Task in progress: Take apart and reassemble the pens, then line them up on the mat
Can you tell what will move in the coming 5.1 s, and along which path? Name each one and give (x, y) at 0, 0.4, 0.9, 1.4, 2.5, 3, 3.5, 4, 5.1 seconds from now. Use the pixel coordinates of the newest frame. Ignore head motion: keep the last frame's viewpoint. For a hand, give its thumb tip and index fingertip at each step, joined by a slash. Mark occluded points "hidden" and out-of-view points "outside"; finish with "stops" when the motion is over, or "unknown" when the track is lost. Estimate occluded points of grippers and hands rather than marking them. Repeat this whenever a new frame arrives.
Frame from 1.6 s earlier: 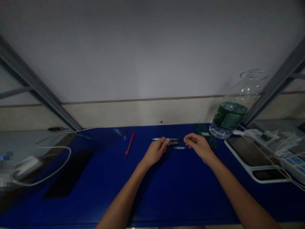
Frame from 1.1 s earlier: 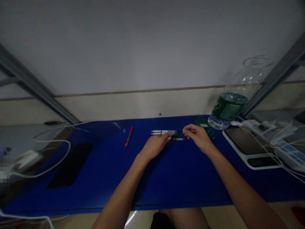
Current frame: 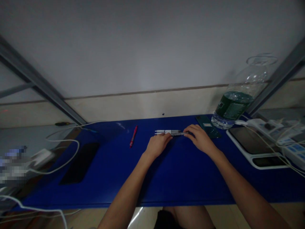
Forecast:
white pen with grey grip: (172, 135) (175, 137) (178, 140) (178, 139) (176, 142) (177, 140) (177, 140) (177, 140) (147, 132)
left hand: (172, 138)/(171, 138) (174, 140)/(173, 140) (180, 144)/(179, 137) (179, 143)/(178, 138) (181, 145)/(178, 139) (182, 148)/(179, 141) (180, 142)/(179, 141) (180, 144)/(179, 140) (146, 137)/(143, 139)
right hand: (185, 134)/(183, 134) (181, 137)/(179, 137) (178, 137)/(180, 144) (180, 135)/(183, 143) (178, 137)/(182, 145) (179, 138)/(180, 144) (179, 138)/(181, 143) (179, 137)/(183, 144) (186, 127)/(187, 139)

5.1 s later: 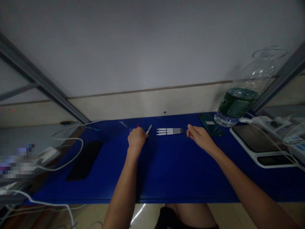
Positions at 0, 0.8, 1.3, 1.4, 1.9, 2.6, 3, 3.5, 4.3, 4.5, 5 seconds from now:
white pen with grey grip: (148, 130) (140, 130) (140, 130) (141, 129) hidden hidden hidden (137, 136) stops
white pen with grey grip: (169, 134) (169, 134) (169, 134) (169, 134) (169, 134) (169, 134) (169, 134) (169, 134) (178, 136) (180, 138) (179, 136)
left hand: (148, 135)/(145, 137) (141, 135)/(136, 133) (141, 133)/(136, 131) (142, 131)/(137, 129) (146, 127)/(142, 127) (148, 126)/(144, 129) (152, 127)/(148, 130) (165, 134)/(163, 131) (176, 138)/(176, 137) (175, 139)/(176, 139) (178, 138)/(175, 137)
right hand: (188, 125)/(188, 137) (186, 128)/(188, 137) (206, 128)/(212, 125) (208, 129)/(216, 124) (208, 130)/(214, 122) (211, 125)/(215, 124) (212, 125)/(216, 124) unknown

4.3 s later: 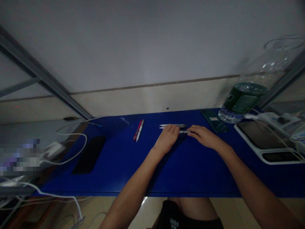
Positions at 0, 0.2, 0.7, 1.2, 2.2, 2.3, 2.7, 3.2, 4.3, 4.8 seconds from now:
white pen with grey grip: (182, 132) (184, 134) (182, 131) (183, 130) (184, 133) (183, 133) (179, 131) (176, 128) (177, 128) (178, 129)
grey pen grip section: hidden hidden hidden hidden (189, 132) (187, 133) (192, 130) (196, 126) (193, 127) (193, 125)
right hand: (189, 134)/(184, 134) (189, 135)/(188, 137) (185, 133)/(185, 131) (184, 133)/(185, 131) (183, 135)/(184, 133) (184, 130)/(185, 136) (185, 133)/(185, 131) (189, 128)/(188, 125) (188, 128)/(185, 127) (190, 126)/(187, 125)

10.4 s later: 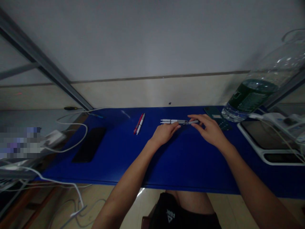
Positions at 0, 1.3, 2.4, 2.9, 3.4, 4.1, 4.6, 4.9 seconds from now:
white pen with grey grip: (180, 124) (177, 124) (182, 129) (183, 129) (175, 125) (170, 121) stops
grey pen grip section: (194, 122) (191, 130) hidden hidden (192, 130) stops
left hand: (180, 127)/(181, 125) (179, 126)/(179, 125) (183, 131)/(180, 131) (184, 131)/(181, 130) (179, 127)/(175, 126) (174, 120)/(173, 122) stops
right hand: (193, 124)/(188, 116) (192, 130)/(189, 130) (186, 129)/(184, 130) (188, 125)/(186, 131) (188, 126)/(187, 127) (192, 122)/(191, 121) (192, 121)/(191, 124) (191, 121)/(191, 126)

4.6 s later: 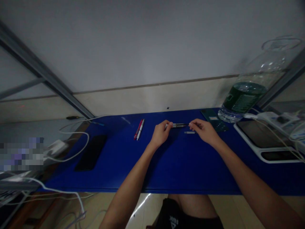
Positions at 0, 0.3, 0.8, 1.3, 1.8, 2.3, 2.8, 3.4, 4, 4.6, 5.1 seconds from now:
white pen with grey grip: (169, 125) (168, 125) (169, 124) (168, 124) (168, 124) (169, 124) (169, 124) (172, 127) (181, 131) (175, 127) (176, 127)
grey pen grip section: (190, 133) (190, 133) (190, 133) (190, 133) (190, 133) (190, 133) (190, 133) (190, 133) (189, 132) (189, 132) (193, 125)
left hand: (172, 123)/(172, 128) (171, 122)/(171, 128) (171, 122)/(171, 129) (170, 122)/(169, 129) (171, 122)/(169, 129) (171, 123)/(170, 130) (172, 123)/(171, 130) (177, 128)/(176, 133) (183, 134)/(182, 133) (178, 130)/(178, 129) (178, 131)/(178, 130)
right hand: (189, 124)/(190, 127) (189, 124)/(189, 129) (189, 125)/(189, 124) (188, 126)/(188, 127) (188, 125)/(188, 129) (189, 125)/(188, 124) (190, 124)/(189, 127) (189, 124)/(189, 124) (184, 131)/(183, 131) (190, 132)/(189, 132) (191, 126)/(189, 125)

